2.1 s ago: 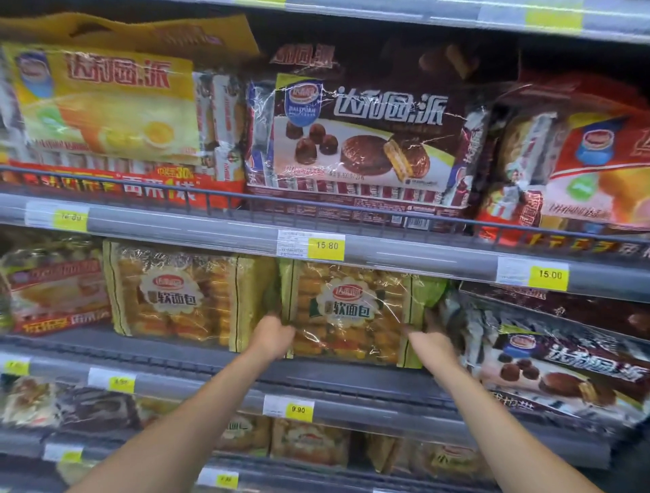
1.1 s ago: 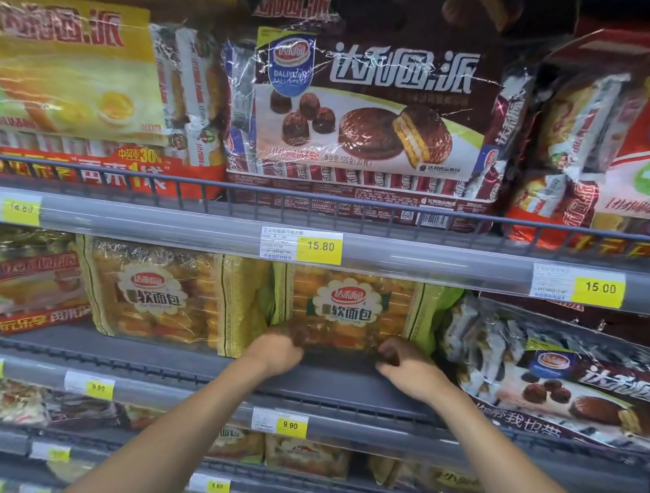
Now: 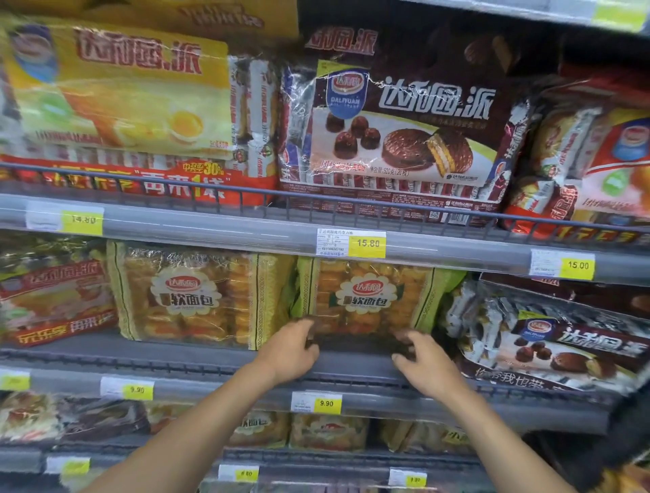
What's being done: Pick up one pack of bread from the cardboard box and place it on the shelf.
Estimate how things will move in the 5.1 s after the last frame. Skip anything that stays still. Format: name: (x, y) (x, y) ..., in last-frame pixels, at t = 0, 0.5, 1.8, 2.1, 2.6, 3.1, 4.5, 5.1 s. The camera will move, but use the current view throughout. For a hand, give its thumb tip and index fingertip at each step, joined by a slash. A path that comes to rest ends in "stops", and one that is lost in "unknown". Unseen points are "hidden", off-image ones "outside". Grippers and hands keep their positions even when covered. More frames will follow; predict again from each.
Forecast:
left hand: (317, 342)/(317, 329) (323, 416)/(333, 380) outside outside outside outside outside outside
right hand: (391, 353)/(395, 334) (423, 453)/(436, 418) outside outside outside outside outside outside

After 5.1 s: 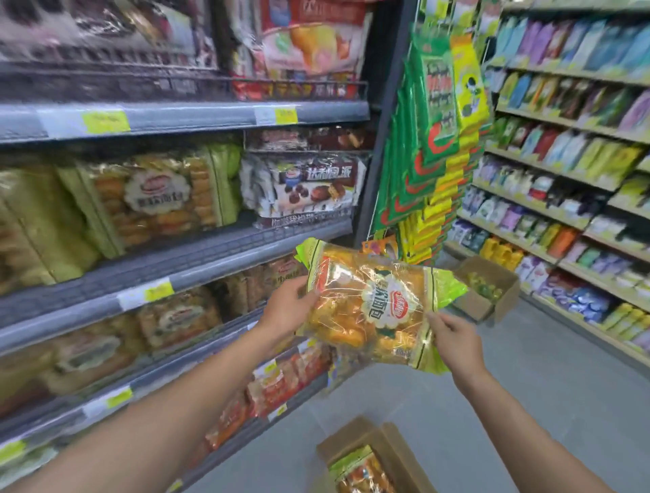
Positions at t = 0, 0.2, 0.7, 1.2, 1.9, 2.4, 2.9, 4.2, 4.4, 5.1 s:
green-edged soft bread pack: (374, 307) (327, 281) (220, 257) (199, 256) (161, 242) (173, 273) (173, 213) stops
left hand: (317, 289)/(323, 285) (257, 273)/(261, 266) (68, 302)/(78, 275) outside/(19, 219) outside (34, 265)/(44, 264) (82, 189)/(53, 207) (136, 226)/(145, 230) (127, 223)/(143, 230) (102, 205)/(126, 220)
right hand: (428, 314)/(432, 334) (381, 282)/(382, 304) (267, 201)/(262, 200) (217, 176)/(223, 186) (228, 192)/(226, 216) (195, 253)/(208, 248) (198, 179)/(237, 180) (195, 222)/(195, 227) (193, 218)/(192, 221) (195, 195)/(194, 205)

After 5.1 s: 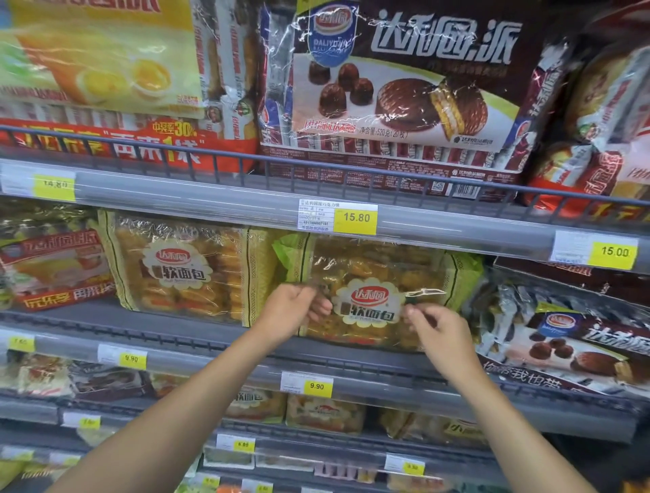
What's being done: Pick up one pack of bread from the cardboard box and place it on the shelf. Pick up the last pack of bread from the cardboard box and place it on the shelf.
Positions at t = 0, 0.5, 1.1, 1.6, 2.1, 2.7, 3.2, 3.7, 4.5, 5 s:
left hand: (315, 284)/(327, 308) (316, 294)/(326, 310) (287, 416)/(301, 367) outside outside outside outside outside outside outside
right hand: (407, 307)/(401, 317) (405, 320)/(410, 300) (383, 427)/(398, 391) outside outside outside outside outside outside outside

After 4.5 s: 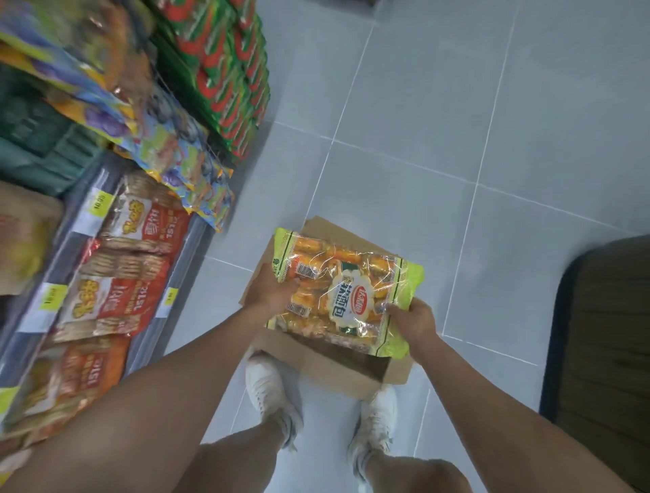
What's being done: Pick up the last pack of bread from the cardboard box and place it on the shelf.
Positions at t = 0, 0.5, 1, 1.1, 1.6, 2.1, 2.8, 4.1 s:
green-edged soft bread pack: (343, 295) (323, 211) hidden hidden hidden hidden hidden hidden
left hand: (299, 277)/(276, 260) (47, 178)/outside unknown
right hand: (386, 305)/(389, 303) (509, 237)/(498, 222) unknown

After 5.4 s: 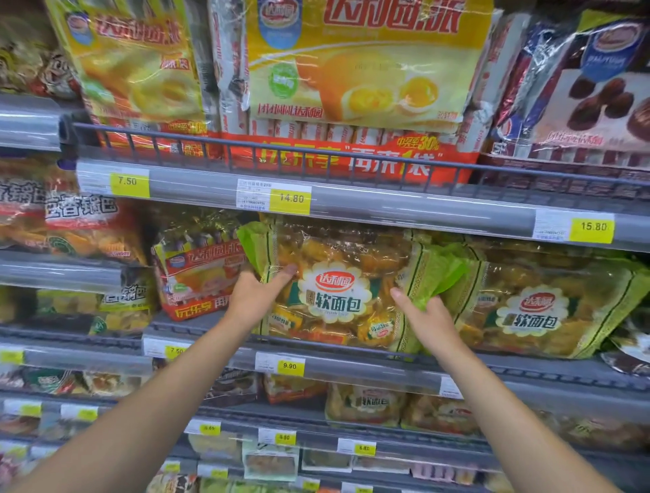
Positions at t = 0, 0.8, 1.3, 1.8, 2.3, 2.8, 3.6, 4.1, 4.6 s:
left hand: (293, 263)/(260, 278) (325, 295)/(268, 236) (318, 301)/(271, 236) (314, 342)/(307, 280) (461, 370)/(473, 310) (495, 336)/(500, 294) (398, 302)/(364, 260) (374, 301)/(293, 265) (382, 303)/(301, 266)
right hand: (395, 286)/(419, 302) (358, 319)/(390, 266) (357, 320)/(386, 264) (386, 339)/(419, 286) (517, 373)/(548, 323) (538, 341)/(583, 289) (558, 326)/(611, 300) (558, 324)/(606, 320) (547, 323)/(594, 309)

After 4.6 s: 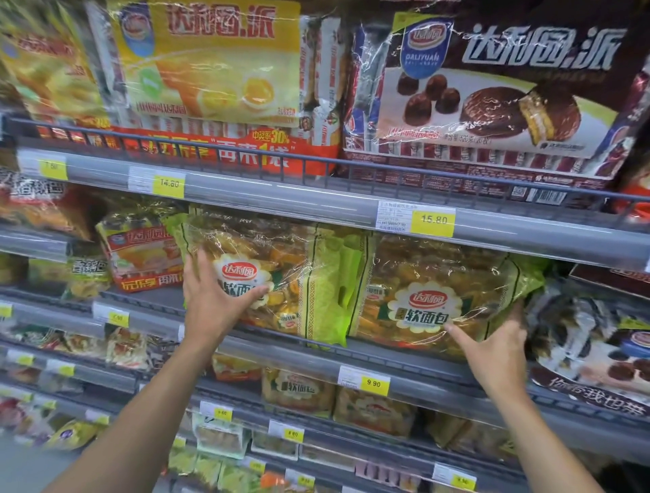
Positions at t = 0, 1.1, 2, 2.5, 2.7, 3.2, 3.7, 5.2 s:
small gold-topped bread bag: (298, 392) (298, 392) (282, 409) (286, 398) (284, 406) (287, 408) (287, 412) (293, 396)
small gold-topped bread bag: (374, 412) (374, 412) (374, 412) (374, 412) (374, 412) (368, 405) stops
left hand: (267, 286)/(204, 248) (247, 381)/(223, 313) (289, 398)/(280, 366) (298, 390)/(288, 359) (297, 393)/(286, 362) (303, 402)/(286, 364) (296, 396)/(272, 361) (314, 401)/(314, 372)
right hand: (442, 322)/(505, 314) (346, 404)/(395, 358) (303, 409)/(303, 386) (298, 393)/(303, 369) (302, 405)/(305, 385) (349, 418)/(381, 399) (357, 416)/(404, 399) (337, 404)/(354, 382)

